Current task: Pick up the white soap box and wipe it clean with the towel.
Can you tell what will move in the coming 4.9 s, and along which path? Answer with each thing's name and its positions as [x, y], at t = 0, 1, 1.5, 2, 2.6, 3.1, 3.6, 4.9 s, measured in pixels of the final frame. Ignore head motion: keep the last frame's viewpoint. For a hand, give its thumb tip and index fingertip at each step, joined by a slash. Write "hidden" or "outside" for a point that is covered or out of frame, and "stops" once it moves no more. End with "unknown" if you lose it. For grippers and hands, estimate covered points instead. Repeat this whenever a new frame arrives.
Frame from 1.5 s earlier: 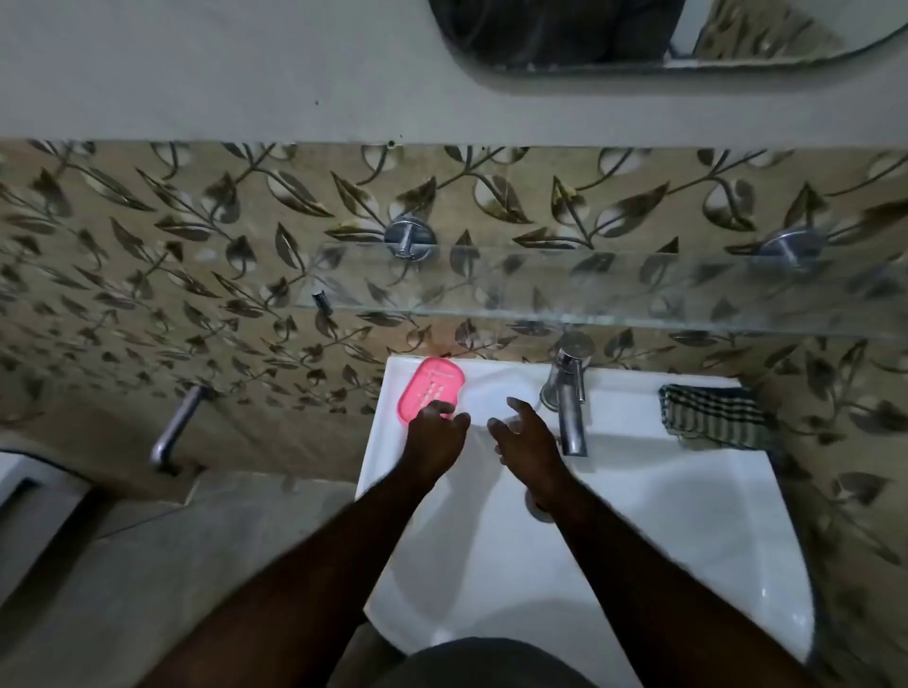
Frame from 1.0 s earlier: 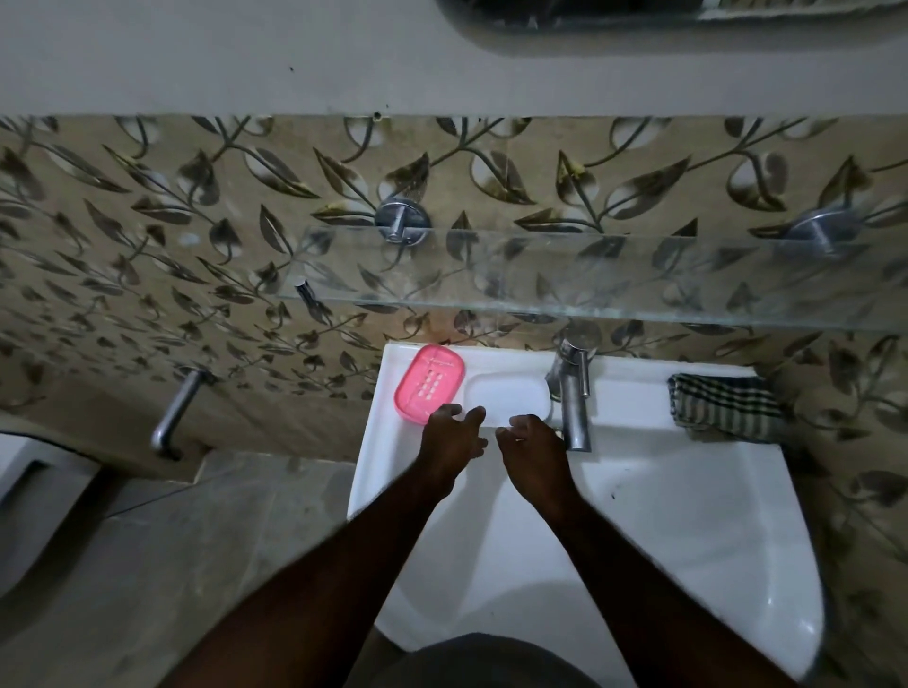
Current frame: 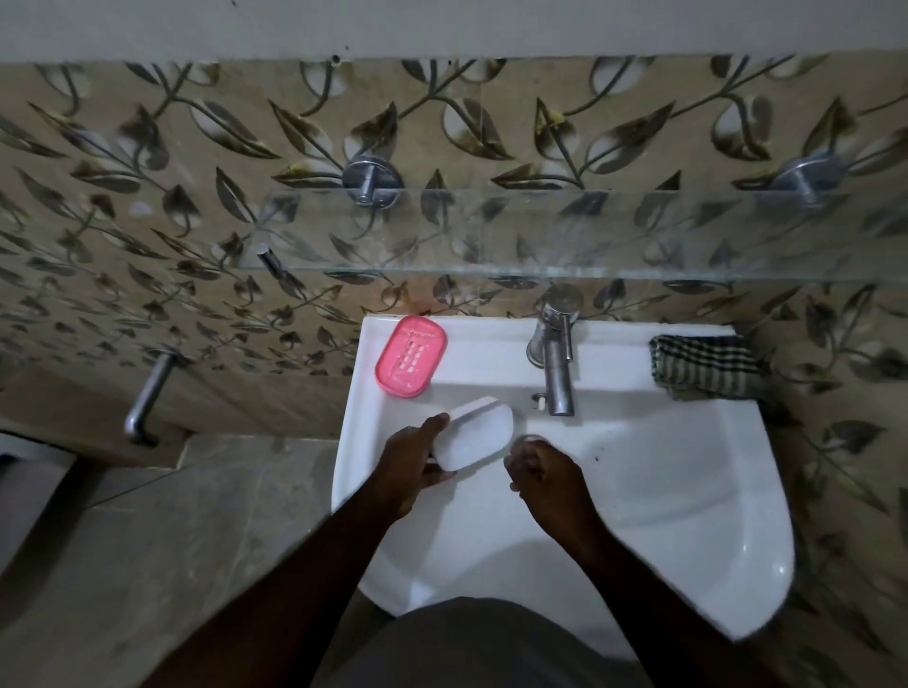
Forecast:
white soap box: [474, 436] [497, 473] [476, 429] [485, 410] [471, 359] [487, 355] [469, 365] [462, 430]
checkered towel: [707, 366] [707, 366] [707, 366] [707, 366] [707, 366] [707, 366] [707, 366] [560, 466]
left hand: [449, 417]/[445, 434] [500, 488]/[482, 445] [493, 469]/[456, 387] [482, 450]/[497, 393] [481, 424]/[481, 322] [481, 417]/[495, 303] [463, 429]/[471, 329] [451, 376]/[475, 377]
right hand: [505, 457]/[508, 462] [531, 460]/[519, 437] [583, 436]/[576, 431] [657, 370]/[667, 354] [683, 393]/[681, 351] [683, 398]/[679, 361] [683, 394]/[680, 355] [546, 429]/[543, 416]

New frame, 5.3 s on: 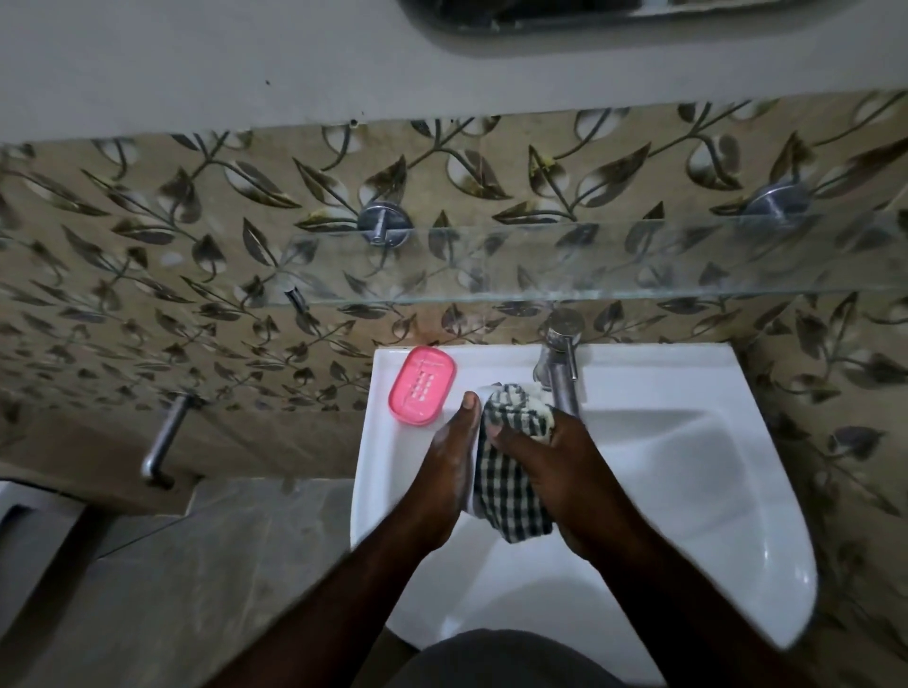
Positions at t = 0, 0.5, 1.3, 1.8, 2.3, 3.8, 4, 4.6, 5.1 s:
white soap box: [474, 447] [438, 413] [428, 404] [451, 417] [432, 399] [436, 355] [447, 350] [433, 366] [439, 374]
checkered towel: [514, 462] [466, 464] [453, 386] [482, 341] [467, 347] [441, 399] [471, 405] [435, 457] [443, 426]
left hand: [479, 394]/[512, 402] [448, 377]/[473, 382] [408, 346]/[474, 358] [428, 337]/[475, 342] [422, 331]/[467, 344] [407, 328]/[463, 343] [426, 332]/[457, 343] [448, 336]/[463, 348] [416, 317]/[440, 329]
right hand: [493, 423]/[484, 413] [443, 428]/[435, 421] [424, 404]/[430, 372] [455, 361]/[454, 334] [439, 368]/[437, 342] [438, 386]/[429, 368] [504, 324]/[451, 360] [398, 452]/[409, 419] [458, 468]/[427, 441]

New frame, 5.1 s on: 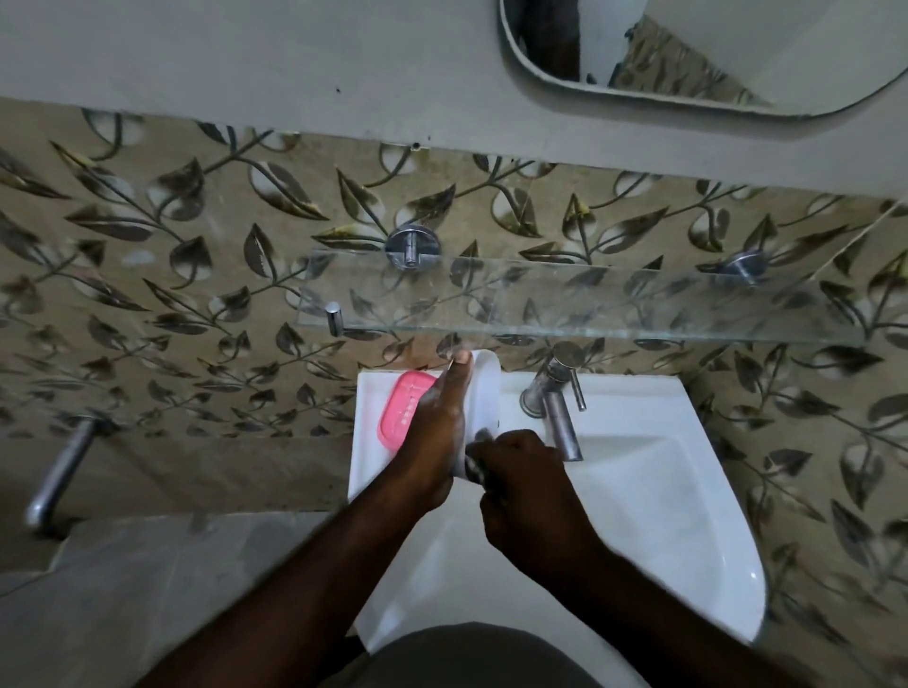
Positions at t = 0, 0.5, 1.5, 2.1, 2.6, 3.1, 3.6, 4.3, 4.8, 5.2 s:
white soap box: [481, 404] [484, 421] [487, 385] [495, 394] [486, 403] [470, 417] [461, 423] [470, 409] [466, 398] [469, 395]
checkered towel: [478, 457] [482, 482] [496, 465] [500, 485] [490, 475] [475, 467] [494, 475] [474, 460] [468, 438] [481, 421]
left hand: [464, 346]/[477, 358] [470, 362]/[483, 377] [481, 364]/[503, 376] [484, 352]/[504, 357] [469, 344]/[487, 354] [459, 360]/[478, 373] [494, 394]/[475, 406] [466, 385]/[482, 376] [461, 370]/[473, 363] [475, 367]/[507, 381]
right hand: [499, 500]/[463, 473] [482, 489]/[468, 482] [486, 434]/[469, 436] [492, 462]/[469, 449] [495, 501]/[471, 471] [481, 490]/[458, 462] [472, 459]/[475, 460] [490, 488]/[462, 442] [499, 466]/[462, 441] [476, 421]/[454, 391]

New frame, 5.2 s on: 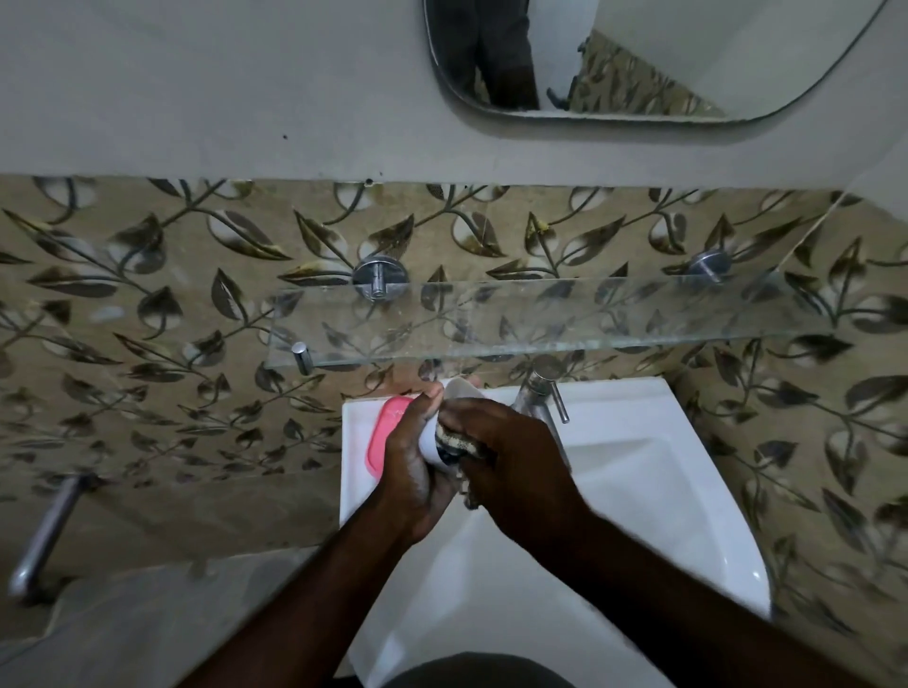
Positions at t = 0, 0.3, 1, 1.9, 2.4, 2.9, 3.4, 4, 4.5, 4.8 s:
white soap box: [444, 421] [456, 432] [459, 430] [458, 428] [456, 423] [445, 440] [449, 452] [456, 412] [458, 424] [465, 436]
checkered towel: [458, 447] [476, 489] [476, 487] [481, 440] [496, 471] [515, 466] [507, 451] [455, 461] [455, 474] [466, 526]
left hand: [448, 392]/[481, 404] [446, 402]/[479, 396] [461, 401]/[505, 420] [460, 403]/[486, 406] [451, 393]/[497, 405] [402, 393]/[463, 393] [414, 407]/[472, 407] [436, 372]/[468, 373] [440, 368]/[474, 394] [450, 404]/[482, 427]
right hand: [453, 447]/[429, 419] [462, 478]/[459, 484] [449, 457]/[450, 450] [498, 478]/[484, 436] [476, 446]/[469, 431] [514, 451]/[511, 431] [502, 449]/[497, 419] [478, 503]/[443, 479] [497, 509]/[454, 478] [457, 484]/[443, 501]

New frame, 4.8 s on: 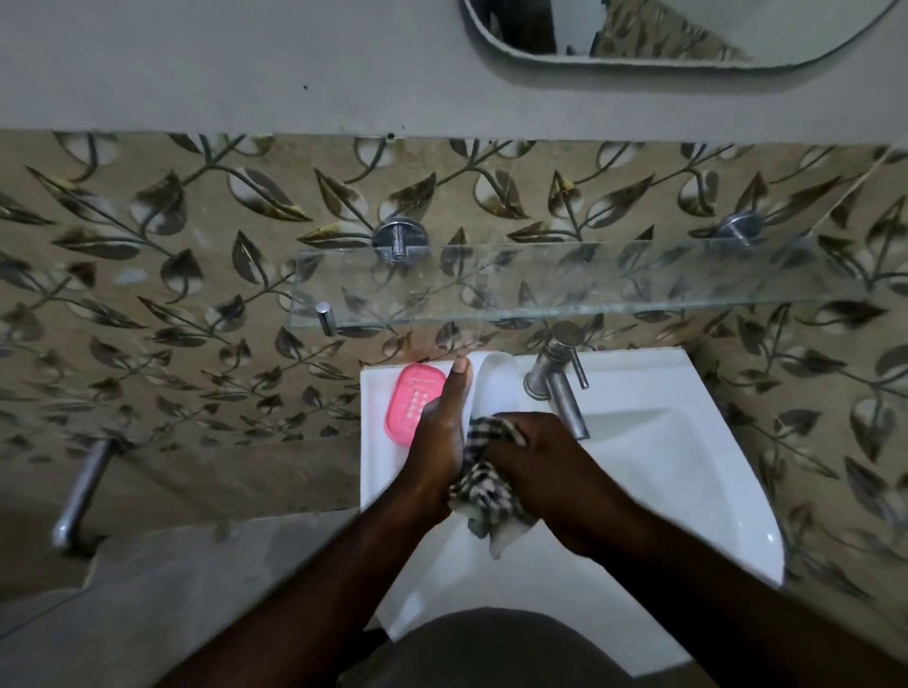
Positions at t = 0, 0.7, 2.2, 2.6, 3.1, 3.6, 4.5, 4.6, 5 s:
white soap box: [488, 397] [492, 385] [533, 390] [552, 376] [586, 365] [603, 323] [643, 250] [656, 222] [618, 245]
checkered towel: [490, 484] [495, 474] [549, 450] [608, 392] [660, 409] [651, 375] [706, 202] [726, 182] [672, 210]
left hand: [473, 366]/[506, 387] [474, 341]/[501, 354] [525, 346]/[559, 367] [545, 323]/[568, 330] [615, 325]/[578, 336] [631, 341]/[620, 257] [677, 171]/[688, 182] [733, 203]/[695, 189] [661, 295]/[676, 247]
right hand: [480, 443]/[467, 460] [495, 461]/[493, 460] [530, 426]/[541, 438] [583, 357]/[563, 345] [630, 376]/[607, 354] [631, 329]/[624, 320] [711, 213]/[733, 90] [722, 202]/[737, 93] [681, 236]/[672, 118]

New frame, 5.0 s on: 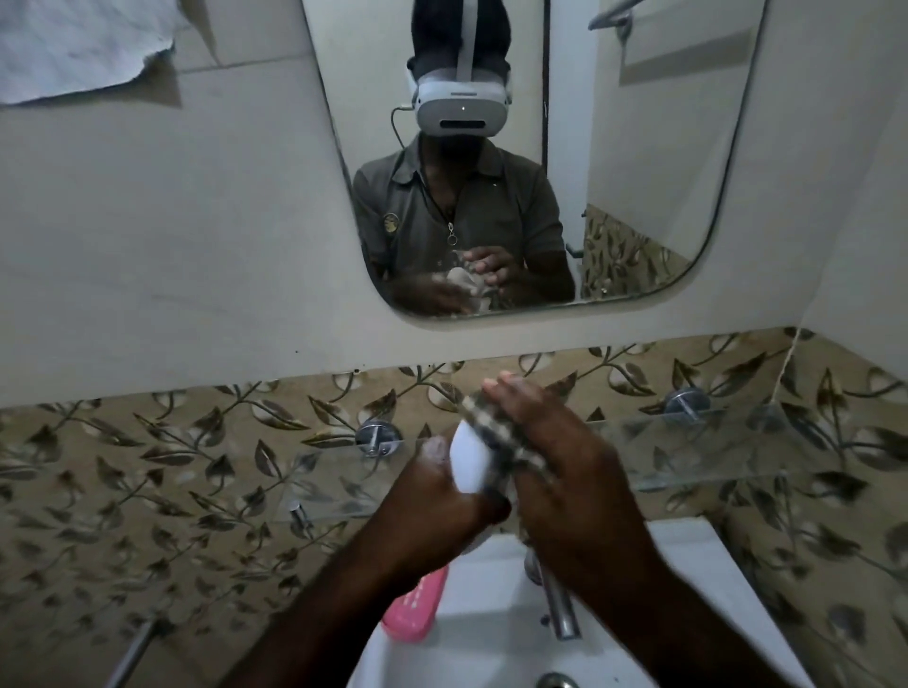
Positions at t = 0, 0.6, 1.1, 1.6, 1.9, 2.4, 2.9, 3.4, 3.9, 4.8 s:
white soap box: [471, 461] [467, 492] [475, 496] [466, 506] [461, 513] [452, 524] [466, 508] [477, 550] [487, 530] [509, 449]
checkered towel: [497, 437] [487, 461] [493, 458] [439, 516] [436, 515] [473, 503] [526, 567] [526, 513] [512, 476] [428, 537]
left hand: [511, 501]/[519, 459] [486, 500]/[514, 478] [476, 503]/[526, 492] [485, 510]/[513, 494] [501, 505]/[520, 453] [483, 538]/[506, 521] [503, 544]/[467, 411] [497, 609]/[495, 568] [497, 576]/[478, 579] [490, 534]/[496, 522]
right hand: [514, 454]/[479, 378] [510, 480]/[459, 408] [514, 484]/[475, 405] [492, 534]/[431, 455] [477, 540]/[420, 459] [508, 529]/[450, 436] [483, 546]/[476, 483] [510, 546]/[483, 482] [558, 498]/[500, 419] [489, 550]/[424, 460]

